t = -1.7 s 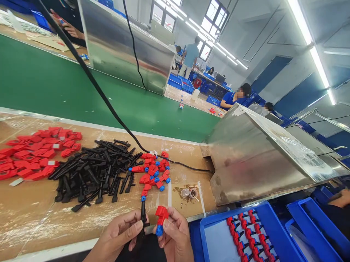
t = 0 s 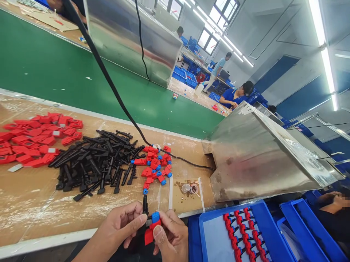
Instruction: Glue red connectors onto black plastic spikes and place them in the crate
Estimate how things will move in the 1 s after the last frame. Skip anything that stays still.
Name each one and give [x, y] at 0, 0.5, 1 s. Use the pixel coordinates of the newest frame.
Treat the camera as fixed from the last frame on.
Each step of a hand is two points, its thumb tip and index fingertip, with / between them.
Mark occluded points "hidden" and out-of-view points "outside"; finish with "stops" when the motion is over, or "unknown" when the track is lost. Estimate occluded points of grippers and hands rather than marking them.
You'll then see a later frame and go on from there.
red connector with blue tip: [153, 228] [147, 231] [144, 233]
right hand: [153, 230]/[145, 226] [146, 236]/[141, 226] [142, 239]/[145, 217]

